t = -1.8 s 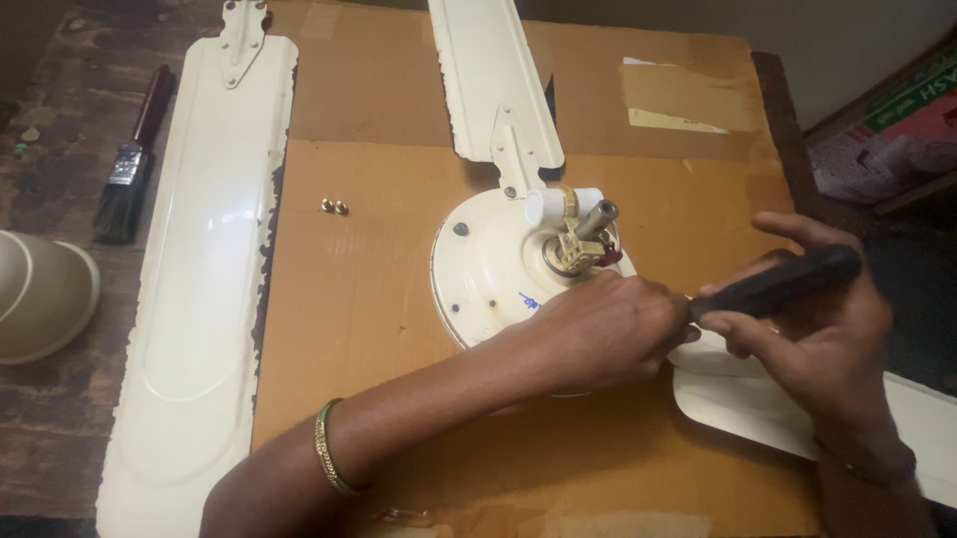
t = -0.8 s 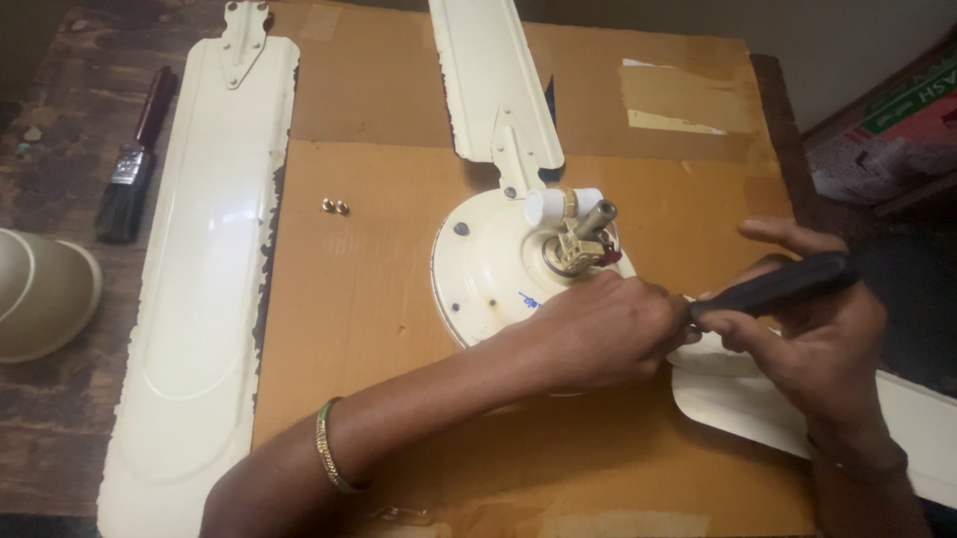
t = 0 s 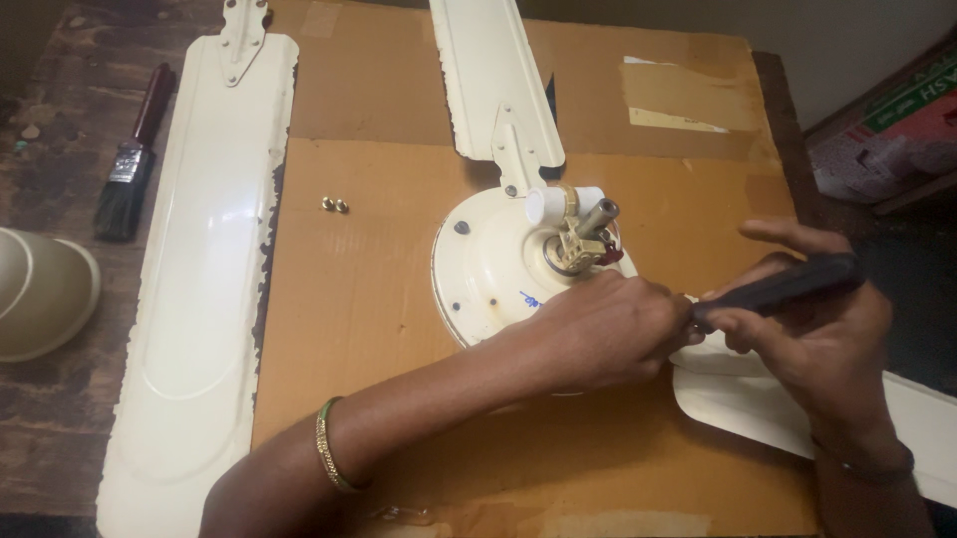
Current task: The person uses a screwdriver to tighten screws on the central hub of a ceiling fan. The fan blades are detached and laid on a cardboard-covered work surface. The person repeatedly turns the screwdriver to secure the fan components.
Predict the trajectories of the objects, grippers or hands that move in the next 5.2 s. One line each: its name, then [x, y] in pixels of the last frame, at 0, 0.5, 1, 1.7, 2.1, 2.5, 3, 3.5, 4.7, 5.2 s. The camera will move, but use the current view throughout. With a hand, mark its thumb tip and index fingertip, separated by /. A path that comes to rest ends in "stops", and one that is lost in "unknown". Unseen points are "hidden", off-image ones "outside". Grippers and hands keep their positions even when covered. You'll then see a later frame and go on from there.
left hand: [684, 337]/[655, 338] [665, 336]/[656, 334] [669, 341]/[651, 337] [683, 334]/[662, 333] [686, 343]/[652, 346] [671, 337]/[655, 337] [680, 337]/[665, 333] [676, 338]/[649, 338] [683, 340]/[653, 341] [688, 336]/[660, 334]
right hand: [716, 311]/[752, 230] [738, 317]/[762, 228] [725, 305]/[757, 227] [730, 306]/[764, 227] [727, 299]/[762, 222] [734, 310]/[763, 215] [734, 309]/[762, 220] [727, 308]/[765, 230] [742, 319]/[769, 230] [723, 310]/[756, 235]

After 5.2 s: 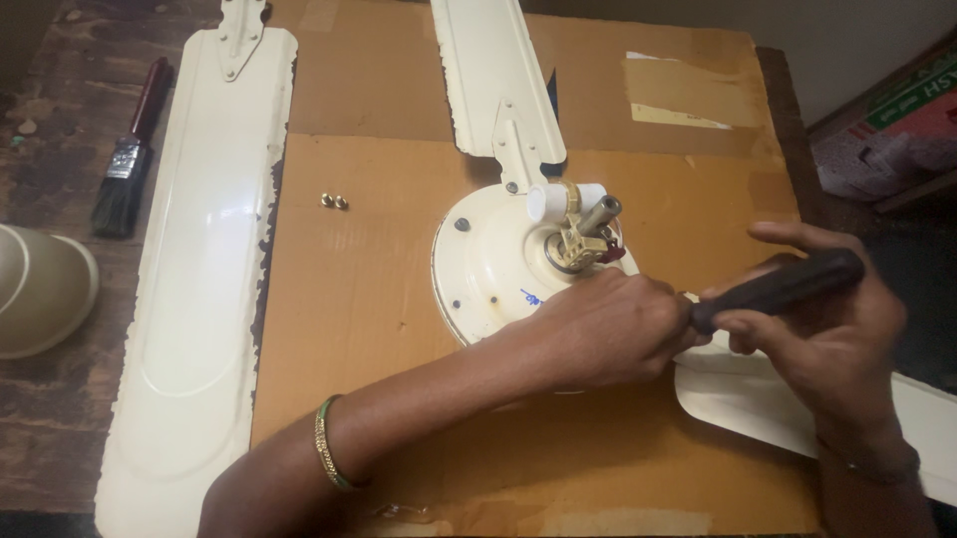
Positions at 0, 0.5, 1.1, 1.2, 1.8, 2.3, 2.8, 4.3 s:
right hand: [725, 308]/[758, 234] [750, 317]/[766, 227] [724, 306]/[757, 229] [730, 309]/[755, 226] [724, 309]/[759, 228] [740, 311]/[765, 226] [752, 319]/[771, 218] [728, 306]/[764, 224]

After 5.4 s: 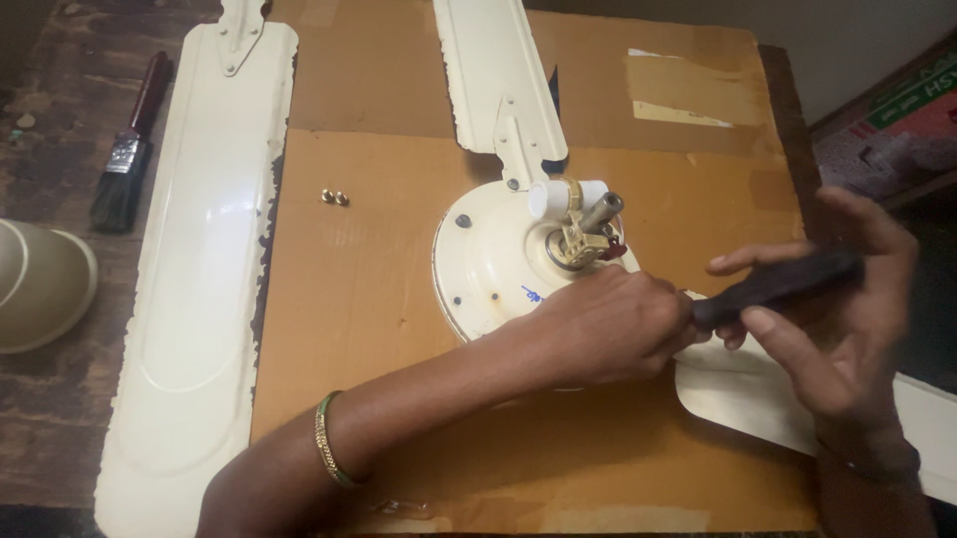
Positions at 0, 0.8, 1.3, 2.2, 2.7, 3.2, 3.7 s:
left hand: [680, 334]/[682, 331] [681, 335]/[656, 332] [687, 338]/[663, 329] [668, 334]/[650, 334] [679, 335]/[672, 328] [681, 333]/[650, 334] [666, 340]/[694, 320]
right hand: [756, 306]/[821, 199] [750, 298]/[809, 199] [751, 309]/[815, 204] [750, 305]/[801, 209] [732, 306]/[781, 211] [738, 307]/[782, 214] [730, 299]/[780, 212]

